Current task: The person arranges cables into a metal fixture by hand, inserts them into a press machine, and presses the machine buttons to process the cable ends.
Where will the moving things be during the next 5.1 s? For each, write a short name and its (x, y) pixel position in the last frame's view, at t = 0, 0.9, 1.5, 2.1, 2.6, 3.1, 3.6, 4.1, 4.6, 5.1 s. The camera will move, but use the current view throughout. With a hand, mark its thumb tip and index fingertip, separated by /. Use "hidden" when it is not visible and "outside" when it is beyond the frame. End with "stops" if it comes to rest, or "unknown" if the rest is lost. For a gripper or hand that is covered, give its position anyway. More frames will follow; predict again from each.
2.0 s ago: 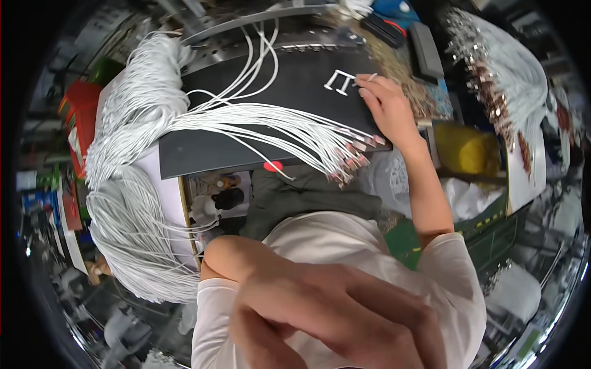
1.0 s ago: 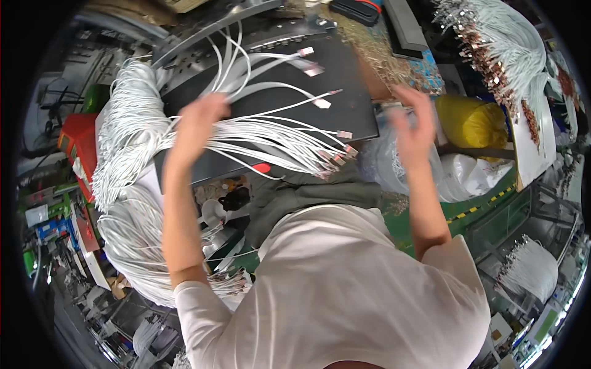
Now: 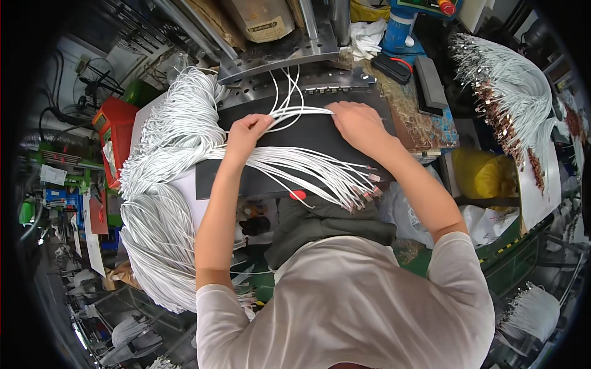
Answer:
metal fixture bar: (331, 89) (331, 89) (331, 89) (331, 89) (321, 96) (328, 101) (320, 98) (331, 95) (332, 100) (326, 107)
set of four white cables: (300, 111) (324, 142) (314, 132) (301, 120) (310, 129) (316, 137) (312, 132) (313, 134) (313, 134) (318, 142)
left hand: (267, 116)/(270, 123) (323, 147)/(328, 159) (323, 134)/(333, 139) (303, 95)/(312, 94) (317, 110)/(323, 115) (332, 123)/(332, 128) (324, 118)/(329, 124) (318, 115)/(321, 123) (312, 111)/(316, 119) (318, 118)/(316, 124)
right hand: (334, 123)/(329, 104) (346, 95)/(341, 94) (329, 106)/(320, 109) (335, 113)/(336, 106) (346, 100)/(338, 87) (341, 102)/(334, 103) (338, 109)/(333, 105) (340, 111)/(342, 105) (341, 114)/(343, 107) (340, 112)/(345, 114)

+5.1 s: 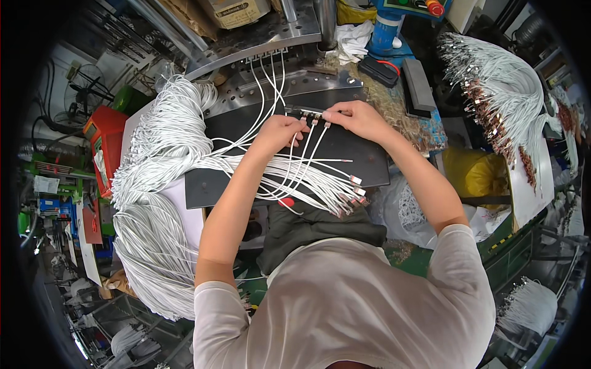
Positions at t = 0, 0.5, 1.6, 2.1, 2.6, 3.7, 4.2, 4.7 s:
metal fixture bar: (312, 113) (308, 114) (316, 112) (323, 119) (323, 119) (311, 114) (295, 109) (270, 55)
metal fixture bar: (264, 55) (264, 55) (264, 55) (264, 55) (270, 55) (307, 78) stops
set of four white cables: (271, 89) (271, 89) (271, 89) (268, 88) (243, 87) hidden hidden hidden
set of four white cables: (305, 148) (308, 136) (311, 129) (306, 152) (306, 152) (294, 135) (285, 128) (270, 89)
left hand: (304, 124)/(303, 130) (328, 164)/(324, 158) (329, 139)/(321, 140) (271, 84)/(259, 78) (265, 84)/(273, 90) (306, 146)/(304, 140) (301, 132)/(296, 132) (285, 107)/(277, 114)
right hand: (327, 117)/(332, 119) (325, 108)/(333, 118) (329, 105)/(335, 122) (325, 83)/(328, 82) (290, 41)/(291, 35) (331, 140)/(328, 121) (320, 117)/(320, 111) (295, 47)/(292, 46)

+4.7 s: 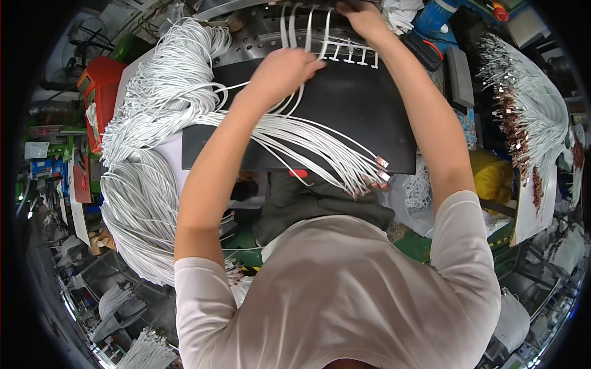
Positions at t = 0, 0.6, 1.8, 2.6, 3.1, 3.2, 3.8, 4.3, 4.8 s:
bundle of white USB cables: (305, 140) (305, 140) (305, 140) (305, 140) (305, 140) (305, 140) (324, 145) (340, 111) (349, 116)
set of four white cables: (305, 42) (302, 55) (310, 49) stops
left hand: (319, 65)/(306, 71) (321, 18)/(316, 27) (294, 65)/(292, 60) (250, 169)/(260, 173) (248, 165)/(260, 168) (252, 170)/(263, 173) (315, 173)/(330, 124) (338, 113)/(339, 78) (330, 114)/(328, 83)
right hand: (343, 4)/(338, 2) outside (367, 43)/(365, 27) (395, 195)/(400, 185) (397, 183)/(397, 184) (383, 185)/(382, 174) (358, 74)/(359, 63) (447, 199)/(447, 203) (349, 135)/(360, 96)

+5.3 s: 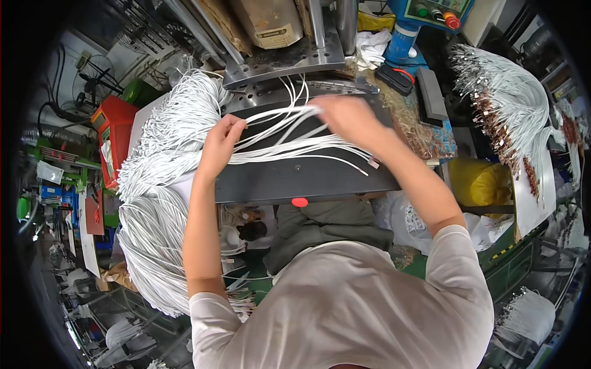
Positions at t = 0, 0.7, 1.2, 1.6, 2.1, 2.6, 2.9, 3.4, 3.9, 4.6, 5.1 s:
metal fixture bar: (332, 88) (332, 88) (332, 88) (333, 88) (330, 102) (329, 99) (327, 111) (329, 106) (331, 109) (330, 114) (329, 122)
set of four white cables: (282, 115) (314, 190) (308, 142) (314, 137) (322, 137) (318, 137) (320, 140) (321, 141) (316, 143) (318, 148) (322, 156)
left hand: (246, 125)/(247, 133) (331, 173)/(336, 183) (319, 118)/(327, 121) (317, 109)/(325, 112) (334, 126)/(336, 132) (327, 123)/(326, 128) (332, 129)/(330, 132) (328, 120)/(328, 125) (324, 124)/(322, 131) (313, 126)/(311, 133) (278, 80)/(279, 85)
right hand: (312, 128)/(309, 109) (336, 159)/(330, 153) (341, 132)/(340, 122) (353, 96)/(351, 82) (348, 104)/(335, 106) (345, 110)/(339, 107) (341, 121)/(336, 115) (338, 118)/(338, 112) (336, 125)/(338, 117) (339, 128)/(339, 120) (322, 76)/(325, 65)

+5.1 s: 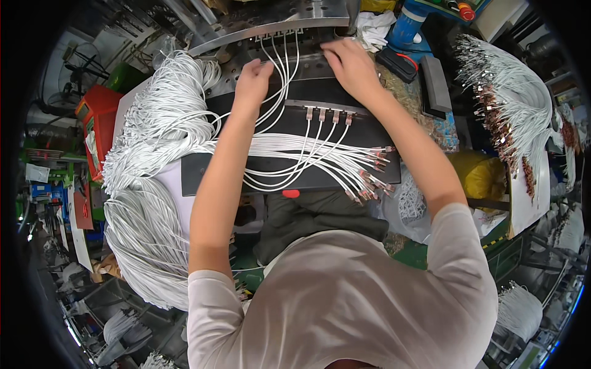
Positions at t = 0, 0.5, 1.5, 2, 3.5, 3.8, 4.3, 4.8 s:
metal fixture bar: (279, 34) (292, 33) (319, 74) stops
metal fixture bar: (328, 108) (328, 108) (309, 80) hidden (284, 29) (284, 29) hidden hidden
set of four white cables: (283, 69) (274, 61) hidden hidden hidden hidden hidden hidden
set of four white cables: (319, 143) (319, 143) (304, 112) (280, 50) (283, 75) stops
left hand: (274, 59)/(274, 64) (284, 66)/(290, 72) (315, 136)/(307, 135) (297, 63)/(289, 66) (259, 204)/(273, 215) (230, 190)/(240, 193) (235, 186)/(241, 190) (236, 181)/(246, 185)
right hand: (323, 56)/(327, 45) (304, 25)/(306, 16) (338, 81)/(339, 76) (314, 18)/(316, 12) (451, 149)/(441, 155) (366, 193)/(361, 187) (364, 184)/(360, 174) (354, 172)/(348, 172)

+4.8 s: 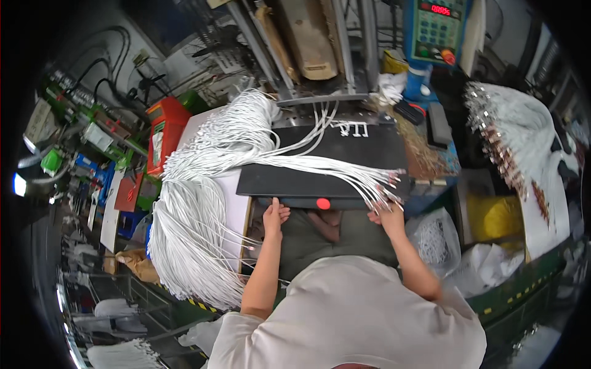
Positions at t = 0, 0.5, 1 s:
white plastic molding runner: (351, 129) (355, 128) (502, 206)
bundle of white USB cables: (331, 169) (331, 169) (345, 172)
left hand: (279, 200)/(286, 207) (343, 209)/(340, 193) (293, 164)/(301, 154)
right hand: (377, 204)/(372, 205) (356, 144)/(356, 135) (515, 201)/(508, 192)

